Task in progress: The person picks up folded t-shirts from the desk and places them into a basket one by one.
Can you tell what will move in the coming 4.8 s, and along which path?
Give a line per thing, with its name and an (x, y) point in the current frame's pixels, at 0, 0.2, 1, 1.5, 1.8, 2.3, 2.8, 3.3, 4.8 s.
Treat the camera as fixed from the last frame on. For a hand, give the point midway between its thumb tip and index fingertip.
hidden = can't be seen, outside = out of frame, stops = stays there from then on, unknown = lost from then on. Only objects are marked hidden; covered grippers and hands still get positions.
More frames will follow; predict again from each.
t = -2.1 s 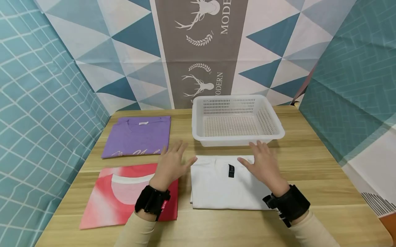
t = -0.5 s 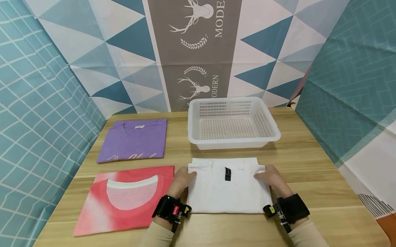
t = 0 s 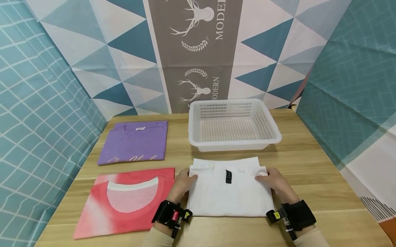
white folded t-shirt: (230, 188) (230, 189) (230, 187) (230, 177) (230, 168) (232, 158) (232, 148) (236, 137) (237, 115)
left hand: (191, 175) (192, 175) (192, 175) (190, 168) (190, 162) (190, 152) (190, 142) (193, 131) (197, 106)
right hand: (256, 177) (257, 175) (260, 175) (262, 171) (263, 164) (266, 154) (267, 142) (273, 130) (272, 104)

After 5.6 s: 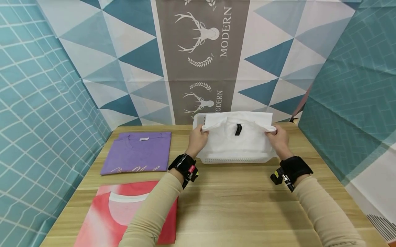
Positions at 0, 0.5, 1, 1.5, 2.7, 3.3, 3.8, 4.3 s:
white folded t-shirt: (237, 137) (236, 139) (236, 139) (234, 139) (231, 141) stops
left hand: (204, 130) (205, 134) (207, 135) (210, 136) (208, 142) (208, 141) (211, 138) (191, 151)
right hand: (267, 130) (264, 134) (262, 135) (256, 136) (250, 137) (251, 138) (234, 134) (210, 150)

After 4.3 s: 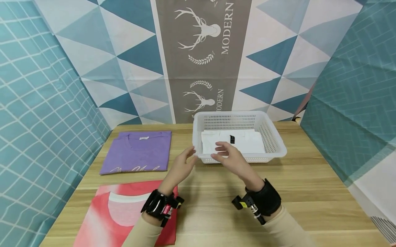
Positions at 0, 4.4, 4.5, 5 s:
red and pink folded t-shirt: (129, 214) (157, 209) (158, 208) (178, 208)
left hand: (192, 152) (105, 222) (108, 221) (131, 220)
right hand: (210, 150) (194, 198) (196, 199) (216, 199)

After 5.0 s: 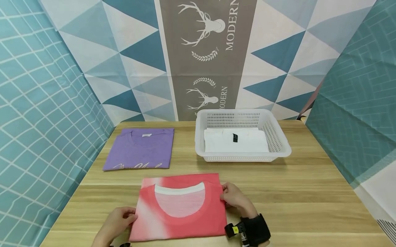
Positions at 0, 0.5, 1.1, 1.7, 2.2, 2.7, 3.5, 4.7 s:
red and pink folded t-shirt: (180, 207) (185, 207) (189, 207) (209, 209) (210, 208) (210, 208) (210, 208) (212, 203)
left hand: (133, 217) (138, 204) (147, 198) (163, 198) (166, 199) (169, 194) stops
right hand: (217, 198) (221, 194) (223, 191) (242, 193) (239, 193) (238, 195) (238, 193) (241, 191)

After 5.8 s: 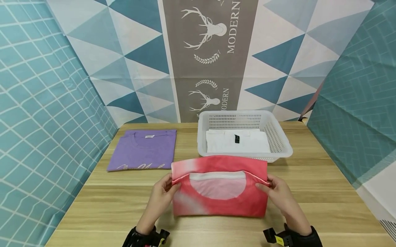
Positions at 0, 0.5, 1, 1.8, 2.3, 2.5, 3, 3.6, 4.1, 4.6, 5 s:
red and pink folded t-shirt: (220, 187) (223, 179) (227, 172) (237, 156) (243, 140) (245, 135) (249, 124) (246, 130) (245, 134) (245, 137) (244, 137)
left hand: (177, 183) (176, 175) (180, 168) (189, 149) (195, 133) (197, 129) (204, 117) (207, 124) (208, 131) (209, 134) (210, 135)
right hand: (254, 184) (260, 176) (266, 167) (277, 150) (285, 133) (286, 127) (287, 115) (279, 123) (277, 130) (276, 135) (273, 136)

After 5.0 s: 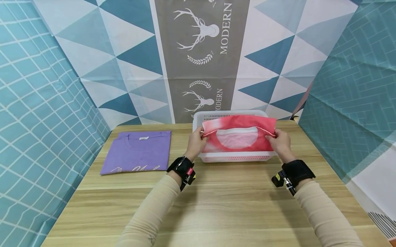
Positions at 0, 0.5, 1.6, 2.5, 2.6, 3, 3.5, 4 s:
left hand: (204, 135) (207, 136) (207, 139) (213, 150) (214, 152) (214, 149) (211, 147) (165, 156)
right hand: (266, 135) (258, 136) (258, 131) (245, 143) (241, 146) (238, 147) (233, 145) (198, 164)

